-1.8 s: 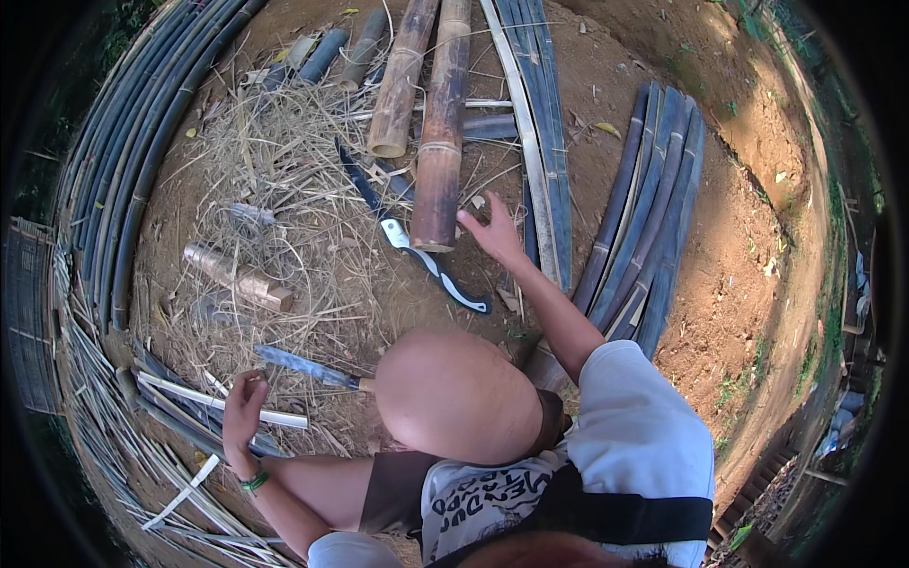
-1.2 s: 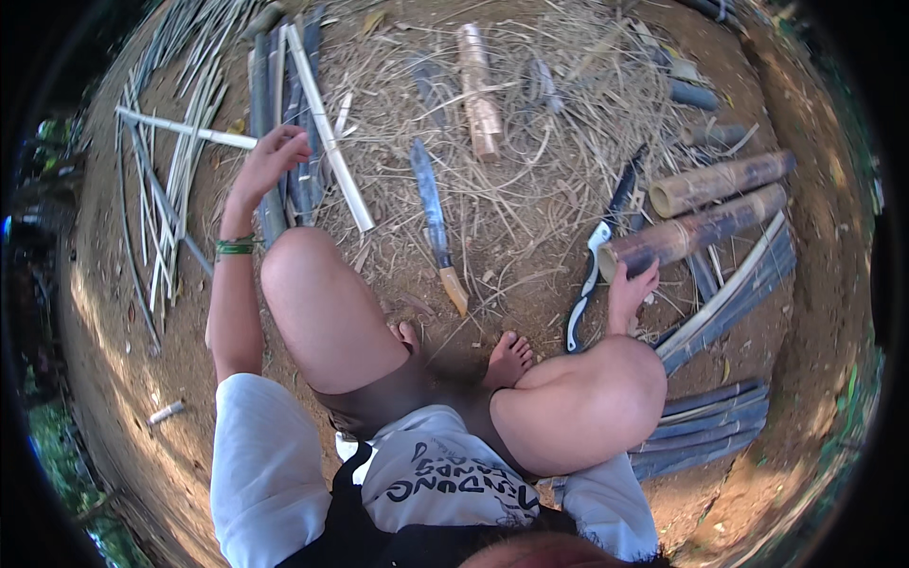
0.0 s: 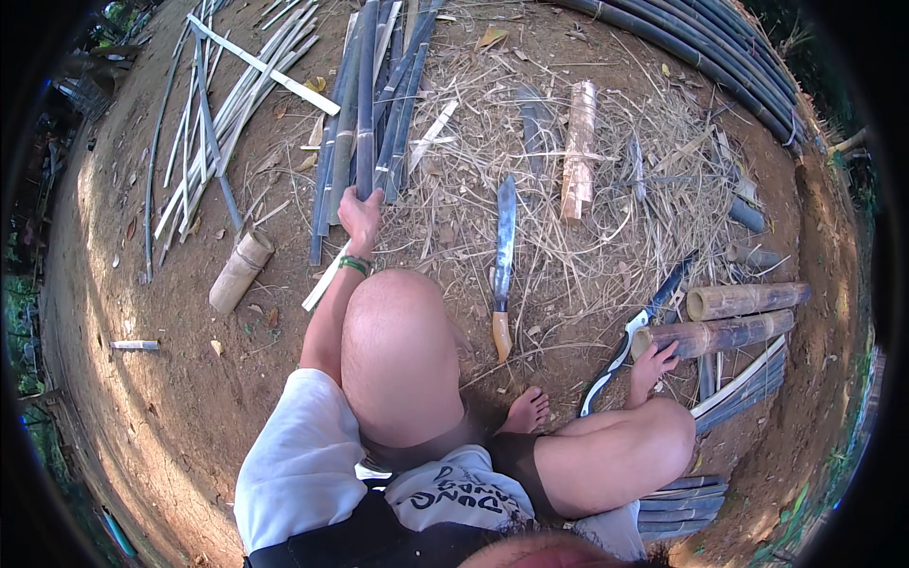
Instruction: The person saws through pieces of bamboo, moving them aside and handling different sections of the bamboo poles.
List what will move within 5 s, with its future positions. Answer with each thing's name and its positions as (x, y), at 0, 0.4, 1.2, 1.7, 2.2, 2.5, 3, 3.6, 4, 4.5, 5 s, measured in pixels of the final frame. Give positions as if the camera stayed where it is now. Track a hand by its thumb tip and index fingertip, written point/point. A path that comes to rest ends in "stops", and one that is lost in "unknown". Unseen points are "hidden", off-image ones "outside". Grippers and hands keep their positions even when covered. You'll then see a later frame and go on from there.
large scorched brown bamboo tube: (720, 334) (725, 339) (740, 376) (707, 343) (682, 334) (739, 259) outside outside hidden (485, 71) outside
dark split bamboo slat: (366, 97) (396, 96) (360, 10) stops
left hand: (378, 192)/(357, 191) (375, 174)/(351, 157) (679, 275)/(674, 249) (596, 359)/(610, 315) (450, 304)/(506, 255) (469, 292)/(480, 228) unknown
right hand: (654, 344)/(678, 342) (656, 321)/(664, 350) (699, 374)/(684, 355) (672, 363)/(637, 349) (701, 331)/(689, 306) (800, 271)/(790, 233) (755, 33)/outside (463, 274)/(501, 262) (483, 222)/(480, 221) (543, 55)/(488, 40) (593, 53)/(653, 19)

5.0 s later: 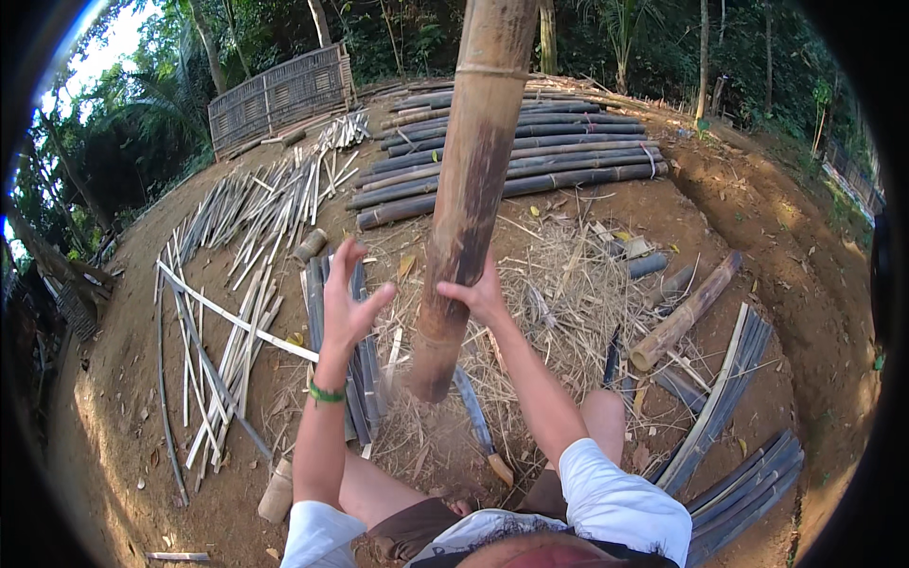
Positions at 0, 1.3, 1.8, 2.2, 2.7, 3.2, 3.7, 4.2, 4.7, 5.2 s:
large scorched brown bamboo tube: (469, 199) (375, 228) (395, 251) (377, 192) (398, 260) (417, 299) (432, 303) (428, 300) (430, 296) (434, 291)
machete with wooden handle: (479, 423) (471, 426) (497, 408) (524, 307) (538, 315) (526, 308) (501, 317) (483, 324) (457, 332) (457, 327)
left hand: (390, 286)/(347, 239) (402, 201)/(329, 165) (419, 246)/(364, 186) (392, 135)/(328, 104) (426, 272)/(377, 235) (439, 303)/(394, 270) (444, 308)/(399, 273) (446, 309)/(399, 271) (448, 307)/(399, 268) (447, 301)/(401, 264)
right hand: (437, 287)/(465, 233) (486, 469)/(496, 455) (491, 426)/(494, 422) (519, 357)/(521, 369) (535, 385)/(532, 374) (520, 400)/(517, 387) (504, 411)/(502, 406) (498, 425)/(498, 421) (485, 426)/(492, 417) (483, 422)/(490, 416)

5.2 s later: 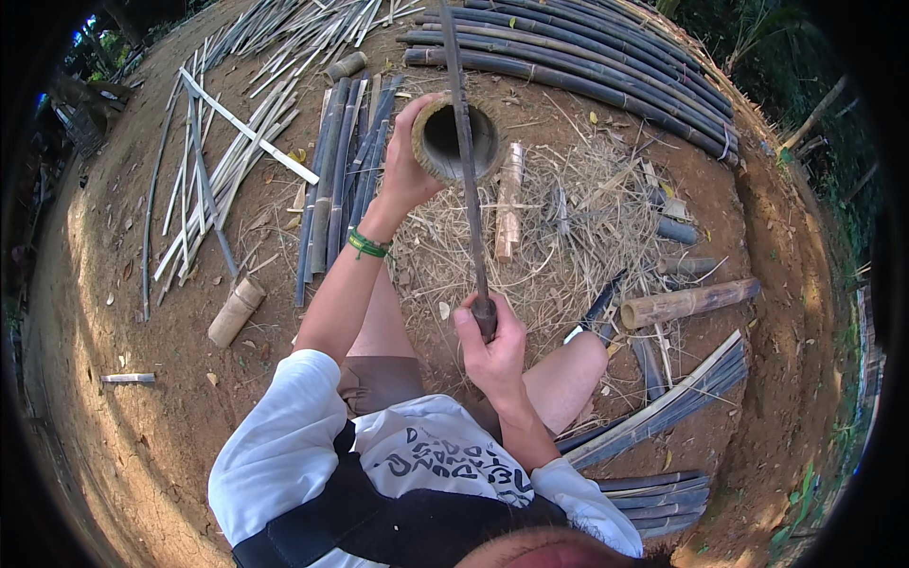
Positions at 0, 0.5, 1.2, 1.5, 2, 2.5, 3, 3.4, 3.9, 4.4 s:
large scorched brown bamboo tube: (459, 142) (457, 133) (484, 169) (441, 167) (434, 167) (442, 176) (438, 200) (446, 216) (451, 218) (442, 229)
machete with wooden handle: (470, 192) (517, 190) (595, 131) (511, 99) (527, 94) (547, 130) (559, 218) (581, 240) (581, 236) (548, 237)
left hand: (469, 159)/(432, 98) (469, 153)/(433, 91) (481, 198)/(458, 127) (449, 218)/(442, 127) (459, 211)/(426, 128) (458, 232)/(443, 166) (458, 299)/(454, 268) (451, 317)/(463, 279) (433, 246)/(468, 209) (438, 243)/(450, 208)
right hand: (456, 310)/(466, 306) (475, 301)/(479, 300) (518, 170)/(543, 162) (465, 164)/(492, 140) (450, 157)/(493, 131) (466, 196)/(508, 171) (470, 298)/(511, 269) (483, 318)/(527, 285) (491, 320)/(532, 287) (493, 305)/(519, 284)

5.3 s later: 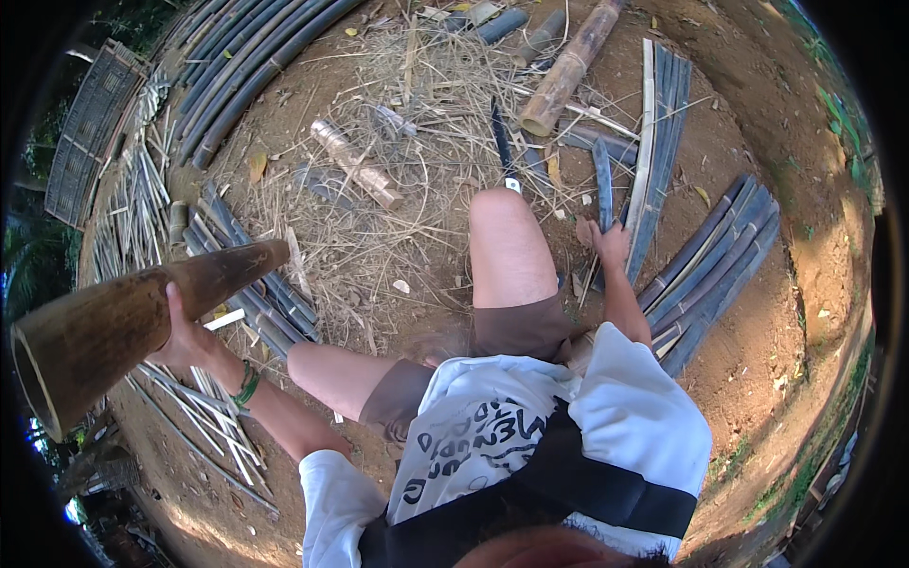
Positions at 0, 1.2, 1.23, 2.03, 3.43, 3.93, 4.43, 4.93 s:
large scorched brown bamboo tube: (178, 291) (362, 148) (360, 148) (403, 258) (411, 245) (415, 249) (427, 251) (438, 251)
machete with wooden handle: (604, 206) (578, 194) stops
short pale wooden log: (357, 163) (357, 163) (357, 163) (357, 163) (415, 208) stops
left hand: (169, 281)/(117, 314) (381, 211)/(322, 181) (378, 209)/(318, 180) (394, 307)/(361, 282) (405, 286)/(376, 257) (426, 278)/(391, 249) (431, 287)/(400, 261) (436, 292)/(408, 271)
right hand: (591, 218)/(612, 220) (362, 137)/(359, 96) (365, 132)/(359, 97) (432, 227)/(435, 205) (478, 253)/(486, 231) (459, 227)/(448, 189) (471, 226)/(460, 187) (488, 224)/(472, 194)

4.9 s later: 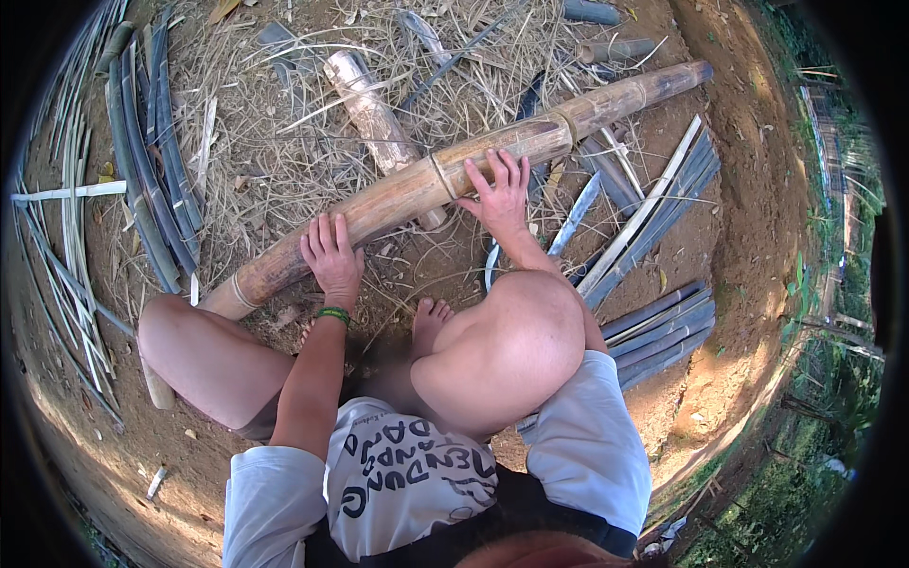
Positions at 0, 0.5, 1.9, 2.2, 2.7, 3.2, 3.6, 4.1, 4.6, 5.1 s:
large scorched brown bamboo tube: (386, 206) (390, 206) (281, 271) (318, 212) (346, 182) (347, 183) (335, 158) (344, 180) (338, 184) (359, 169)
pruning saw with black and white handle: (506, 199) (506, 199) (506, 199) (506, 199) (506, 199) (506, 182) (549, 207) (555, 227) (551, 218) (556, 231)
left hand: (358, 249)/(339, 214) (362, 251)/(342, 218) (273, 317)/(208, 352) (287, 284)/(219, 291) (343, 215)/(322, 169) (363, 208)/(341, 159) (383, 158)/(358, 96) (366, 179)/(359, 138) (325, 223)/(288, 191) (365, 200)/(334, 155)
right hand: (459, 203)/(466, 163) (459, 203)/(471, 168) (597, 394)/(671, 331) (570, 126)/(593, 113) (522, 116)/(534, 108) (492, 223)/(516, 198) (531, 239)/(531, 234) (532, 274)/(536, 269) (528, 289)/(533, 284) (530, 299)/(536, 294)

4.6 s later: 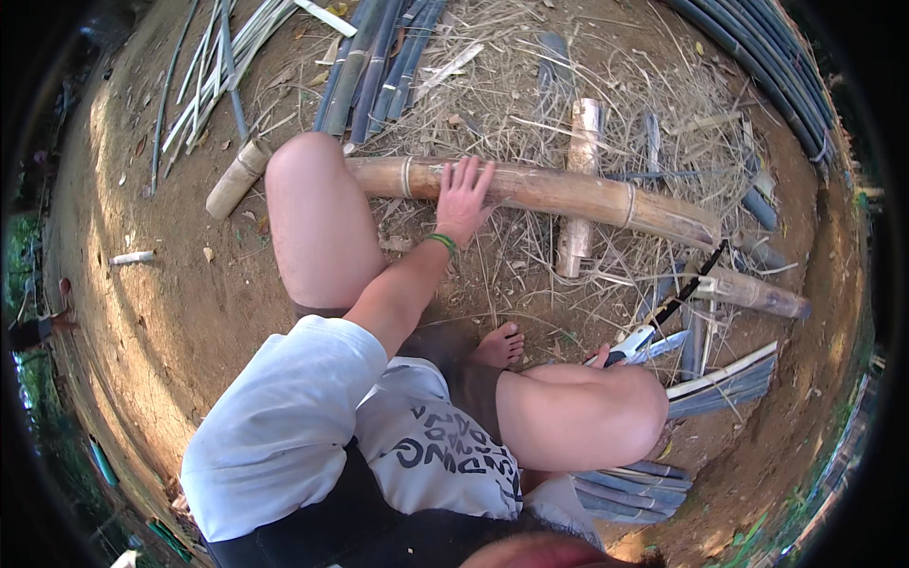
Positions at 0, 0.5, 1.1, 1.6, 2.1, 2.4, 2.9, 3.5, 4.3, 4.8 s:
large scorched brown bamboo tube: (528, 189) (552, 192) (550, 186) (556, 193) (575, 202) (558, 194) (556, 194) (543, 188) (560, 191) (565, 197)
pruning saw with black and white handle: (642, 335) (638, 347) (635, 406) (679, 430) (617, 283) (601, 285) (639, 303) (627, 323) (603, 291) (609, 315)
left hand: (491, 207)/(491, 161) (534, 217)/(545, 168) (584, 218)/(597, 172) (587, 223)/(606, 177) (607, 223)/(599, 179) (608, 206)/(589, 177) (619, 239)/(632, 206) (598, 221)/(596, 179) (604, 196)/(596, 171) (637, 179)/(630, 159)
right hand: (582, 378)/(587, 377) (580, 385)/(586, 385) (614, 408)/(613, 413) (661, 422)/(659, 424) (605, 291)/(594, 302) (590, 293)/(585, 303) (631, 304)/(621, 302) (616, 326)/(611, 323) (591, 299)/(594, 301) (599, 322)/(597, 327)

